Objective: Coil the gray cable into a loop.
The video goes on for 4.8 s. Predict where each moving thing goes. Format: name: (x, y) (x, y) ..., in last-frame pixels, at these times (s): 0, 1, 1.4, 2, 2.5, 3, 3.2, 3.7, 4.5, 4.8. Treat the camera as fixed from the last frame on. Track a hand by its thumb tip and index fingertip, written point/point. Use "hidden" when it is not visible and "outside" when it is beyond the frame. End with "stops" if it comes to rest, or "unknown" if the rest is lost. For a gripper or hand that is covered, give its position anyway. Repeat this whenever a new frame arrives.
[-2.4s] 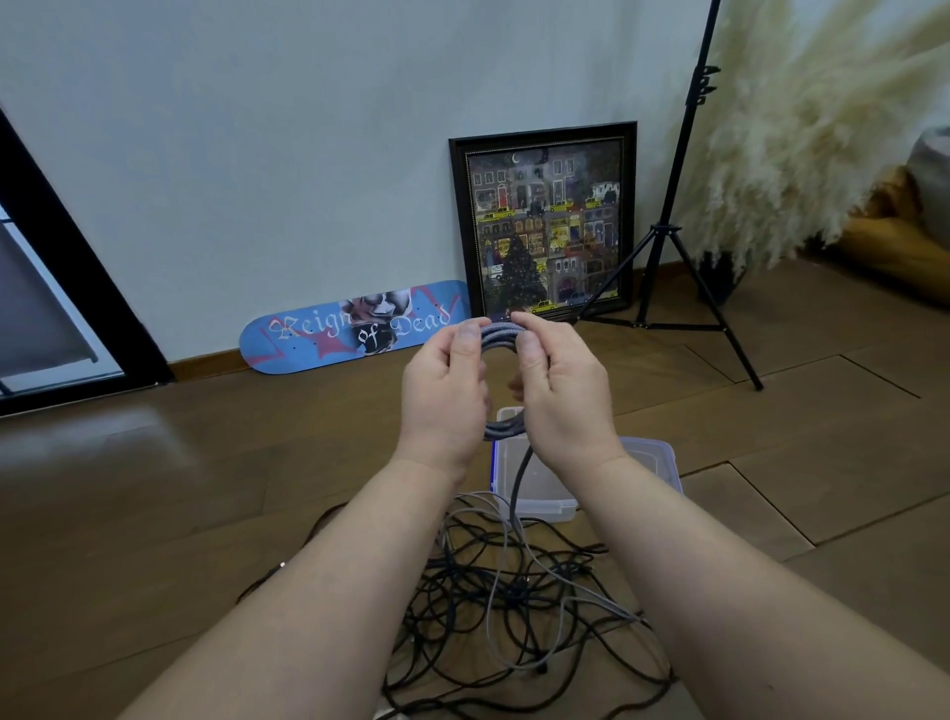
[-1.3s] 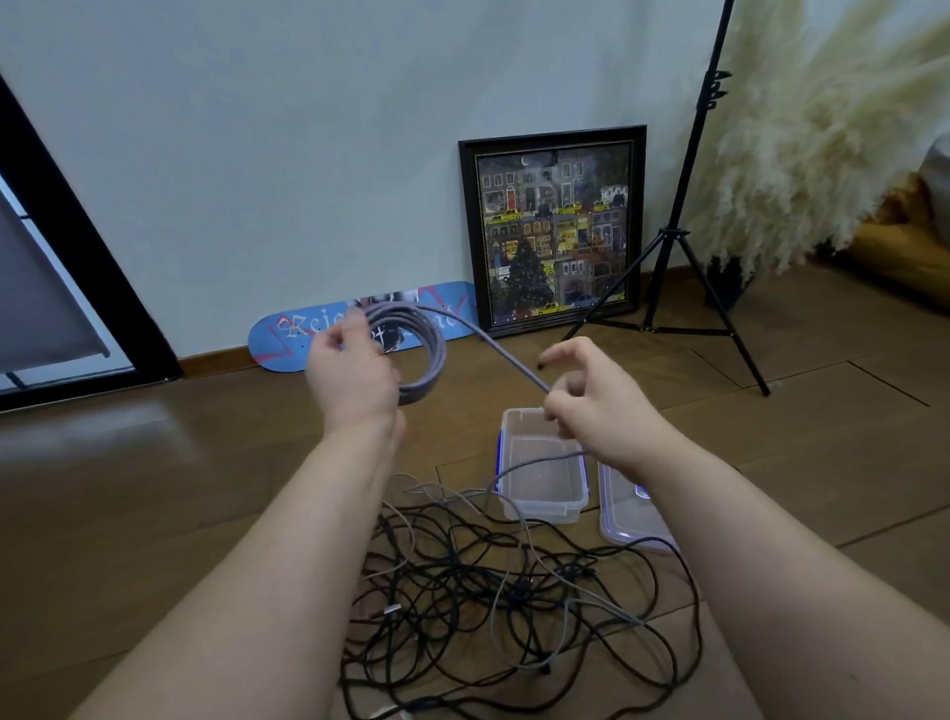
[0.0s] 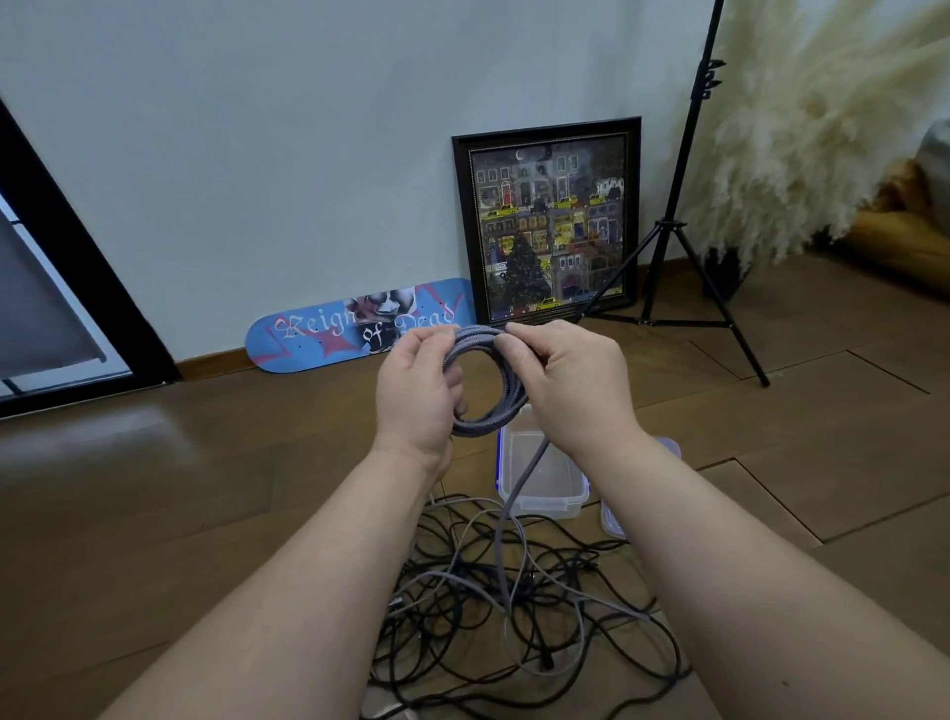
gray braided cable: (508, 407) (488, 399) (496, 386) (492, 390) (506, 402) (495, 418) (491, 425) (507, 404) (385, 369) (442, 375)
left hand: (447, 329)/(456, 342) (427, 312)/(431, 337) (431, 310)/(429, 335) (430, 313)/(431, 326) (463, 316)/(457, 326) (439, 305)/(450, 335) (454, 301)/(456, 334) (471, 316)/(494, 299) (294, 323)/(314, 305) (385, 317)/(404, 304)
right hand: (501, 329)/(499, 337) (490, 365)/(504, 306) (470, 400)/(482, 291) (437, 416)/(490, 304) (448, 425)/(502, 298) (448, 430)/(498, 305) (463, 434)/(497, 306) (470, 412)/(516, 294) (567, 370)/(555, 369) (454, 428)/(445, 430)

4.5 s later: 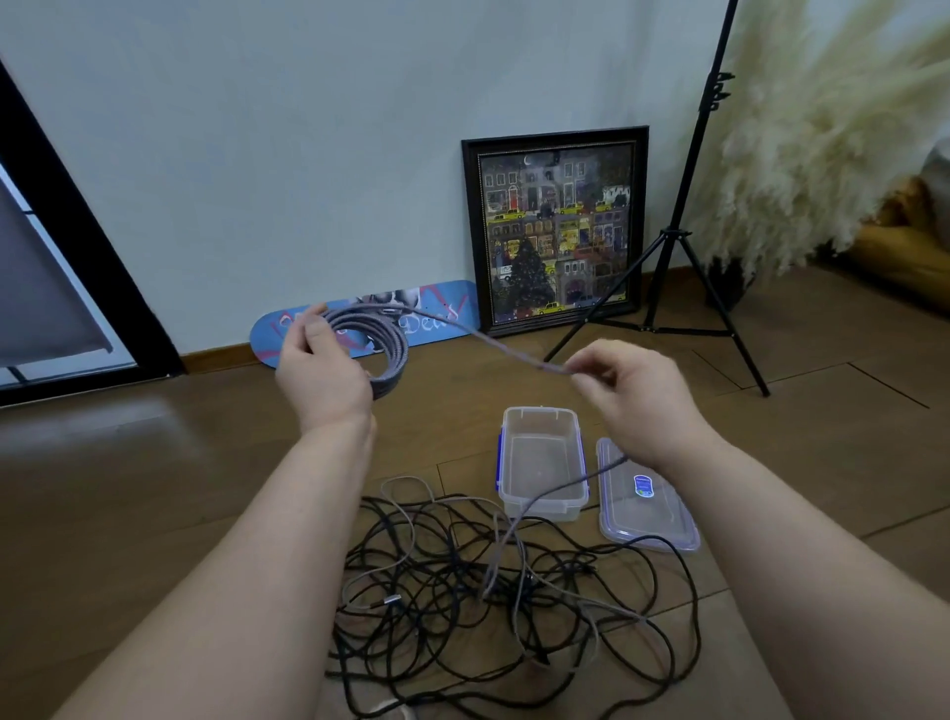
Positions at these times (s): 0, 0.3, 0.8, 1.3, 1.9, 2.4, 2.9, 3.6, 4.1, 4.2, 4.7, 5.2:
gray braided cable: (395, 367) (451, 375) (509, 425) (526, 424) (511, 419) (516, 413) (512, 412) (513, 419) (517, 418) (512, 414) (515, 417) (502, 424)
left hand: (307, 320)/(328, 303) (396, 316)/(415, 305) (468, 343)/(499, 335) (483, 327)/(506, 332) (463, 316)/(488, 318) (492, 332)/(494, 315) (479, 324)/(497, 304) (491, 320)/(511, 290) (478, 319)/(500, 314) (471, 312)/(494, 307) (472, 306)/(503, 316) (468, 309)/(500, 318)
right hand: (573, 373)/(561, 371) (462, 426)/(453, 428) (481, 359)/(488, 358) (516, 334)/(516, 332) (499, 355)/(506, 299) (521, 327)/(509, 317) (522, 327)/(498, 318) (525, 325)/(506, 294) (524, 323)/(506, 308) (523, 324)/(504, 300) (530, 329)/(510, 316) (517, 329)/(502, 316)

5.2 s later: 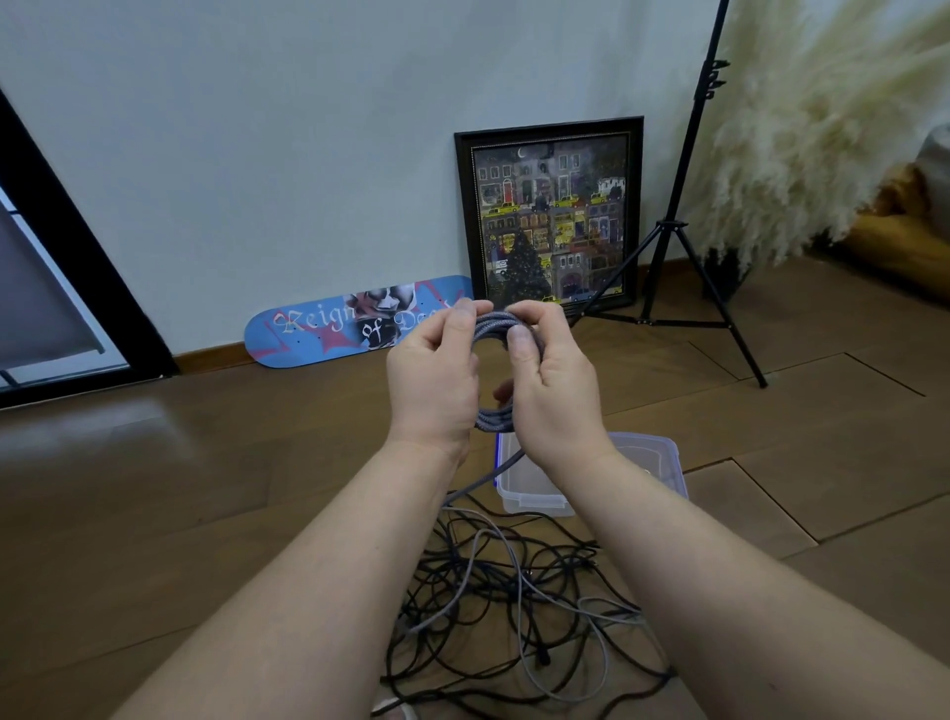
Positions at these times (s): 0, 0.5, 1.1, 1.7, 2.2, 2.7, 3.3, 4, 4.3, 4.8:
gray braided cable: (499, 420) (508, 419) (388, 364) (492, 412) (533, 427) (533, 410) (527, 401) (520, 429) (524, 398) (513, 420)
left hand: (463, 303)/(495, 312) (471, 308)/(501, 311) (301, 309)/(318, 308) (446, 325)/(473, 322) (490, 330)/(512, 351) (469, 315)/(495, 319) (467, 309)/(483, 316) (490, 318)/(502, 330) (472, 309)/(479, 334) (481, 318)/(503, 326)
right hand: (513, 323)/(498, 310) (526, 317)/(511, 307) (566, 379)/(552, 378) (481, 378)/(462, 374) (499, 338)/(521, 339) (533, 321)/(529, 327) (537, 314)/(542, 355) (530, 324)/(509, 317) (472, 414)/(510, 300) (482, 428)/(503, 309)

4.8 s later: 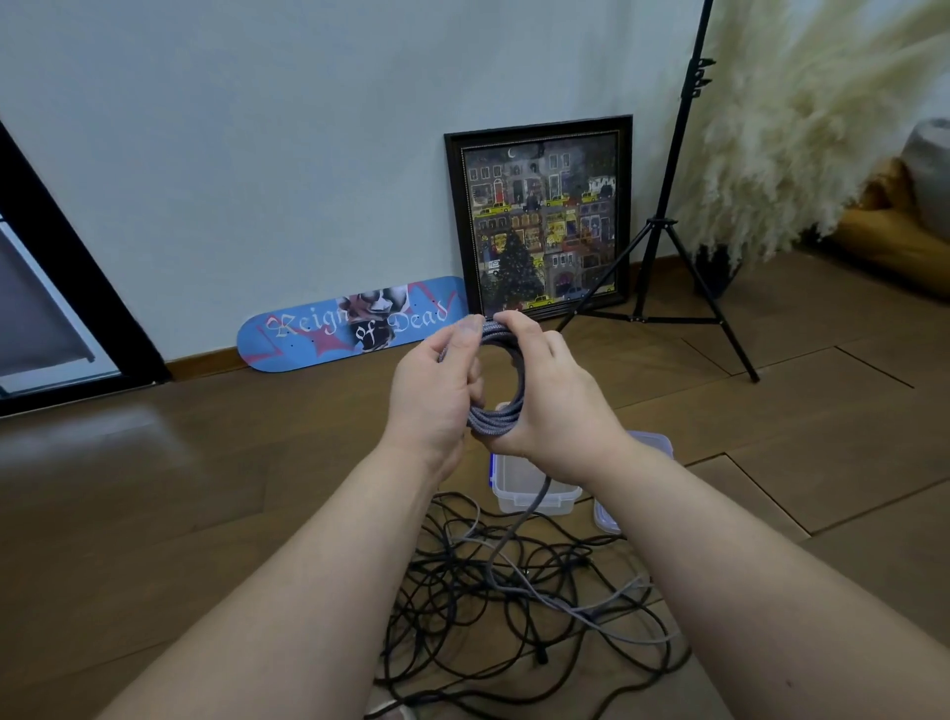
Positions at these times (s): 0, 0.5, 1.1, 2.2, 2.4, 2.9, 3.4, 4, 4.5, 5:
gray braided cable: (503, 420) (512, 405) (447, 370) (504, 440) (511, 441) (519, 429) (507, 418) (508, 406) (495, 419) (503, 417)
left hand: (469, 319)/(492, 327) (471, 315)/(490, 321) (371, 299)/(385, 318) (457, 338)/(497, 349) (452, 331)/(490, 351) (458, 323)/(489, 342) (441, 316)/(462, 346) (474, 311)/(501, 315) (463, 317)/(474, 342) (476, 318)/(501, 325)
right hand: (473, 429)/(491, 309) (456, 429)/(490, 301) (524, 399)/(510, 353) (464, 363)/(495, 363) (475, 362)/(471, 358) (498, 334)/(504, 342) (511, 331)/(490, 311) (538, 324)/(521, 317) (457, 453)/(484, 286) (467, 424)/(492, 307)

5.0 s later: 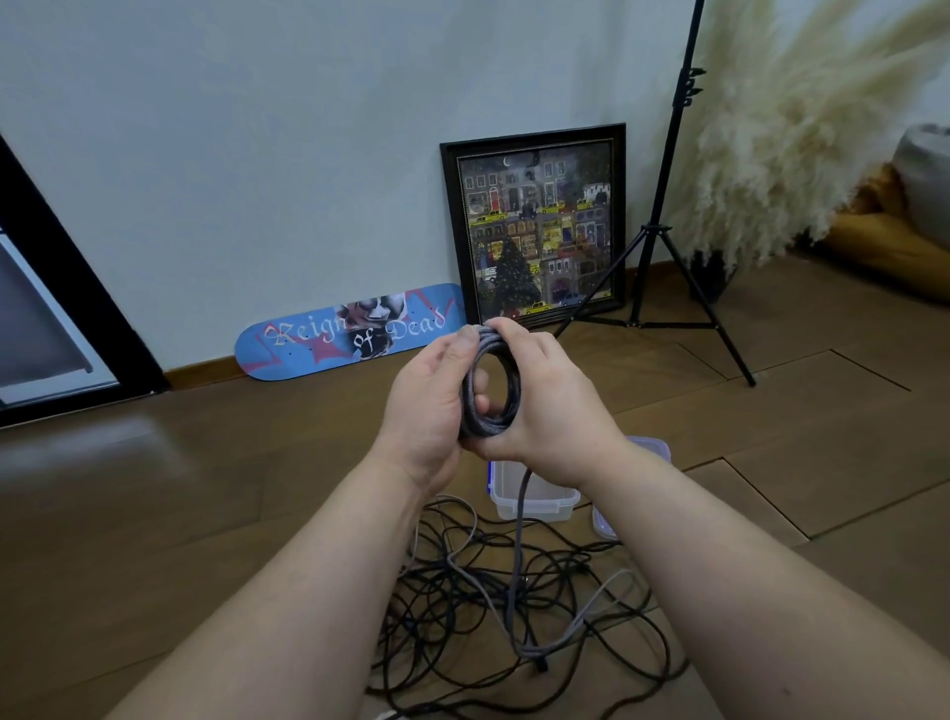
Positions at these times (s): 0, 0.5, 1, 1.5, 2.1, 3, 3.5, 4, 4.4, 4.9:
gray braided cable: (496, 425) (479, 394) (401, 381) (387, 399) (495, 449) (520, 427) (512, 429) (486, 448) (482, 422) (476, 437)
left hand: (468, 327)/(493, 333) (423, 316)/(434, 302) (317, 327)/(326, 325) (332, 328)/(344, 325) (467, 360)/(498, 364) (447, 322)/(485, 343) (462, 324)/(494, 348) (454, 334)/(470, 362) (469, 340)/(474, 324) (468, 355)/(480, 336)
right hand: (461, 431)/(485, 315) (480, 431)/(490, 314) (524, 406)/(488, 378) (474, 452)/(459, 457) (465, 377)/(482, 379) (525, 324)/(492, 315) (545, 320)/(515, 332) (476, 474)/(458, 329) (455, 447)/(483, 306) (465, 450)/(465, 321)

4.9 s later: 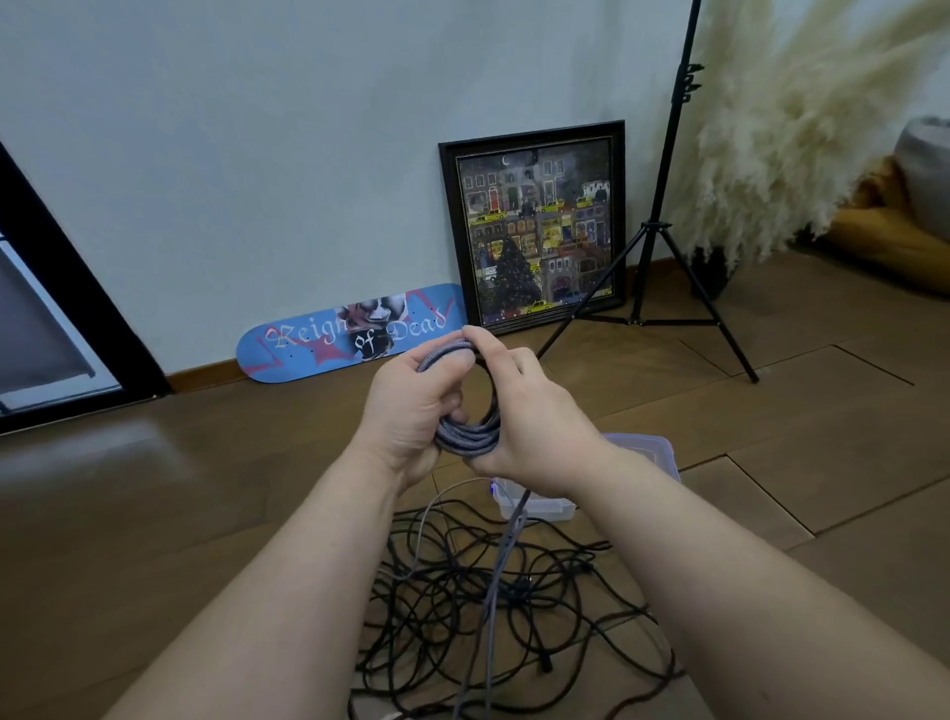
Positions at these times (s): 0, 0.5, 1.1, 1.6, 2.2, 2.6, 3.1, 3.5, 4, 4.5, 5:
gray braided cable: (478, 438) (506, 439) (511, 444) (493, 434) (483, 426) (485, 438) (509, 374) (504, 319) (503, 423) (524, 402) (514, 435)
left hand: (469, 355)/(481, 337) (486, 350)/(502, 336) (503, 356)/(498, 318) (476, 337)/(477, 327) (468, 340)/(467, 324) (486, 348)/(469, 340) (444, 329)/(447, 311) (489, 328)/(483, 302) (477, 324)/(482, 300) (492, 323)/(487, 298) (477, 322)/(504, 325)
right hand: (467, 451)/(465, 321) (499, 345)/(478, 314) (521, 339)/(497, 344) (475, 478)/(466, 315) (459, 447)/(484, 309) (471, 462)/(465, 324) (459, 395)/(498, 291) (542, 315)/(514, 313) (516, 327)/(503, 293) (551, 307)/(529, 299) (514, 334)/(491, 335)

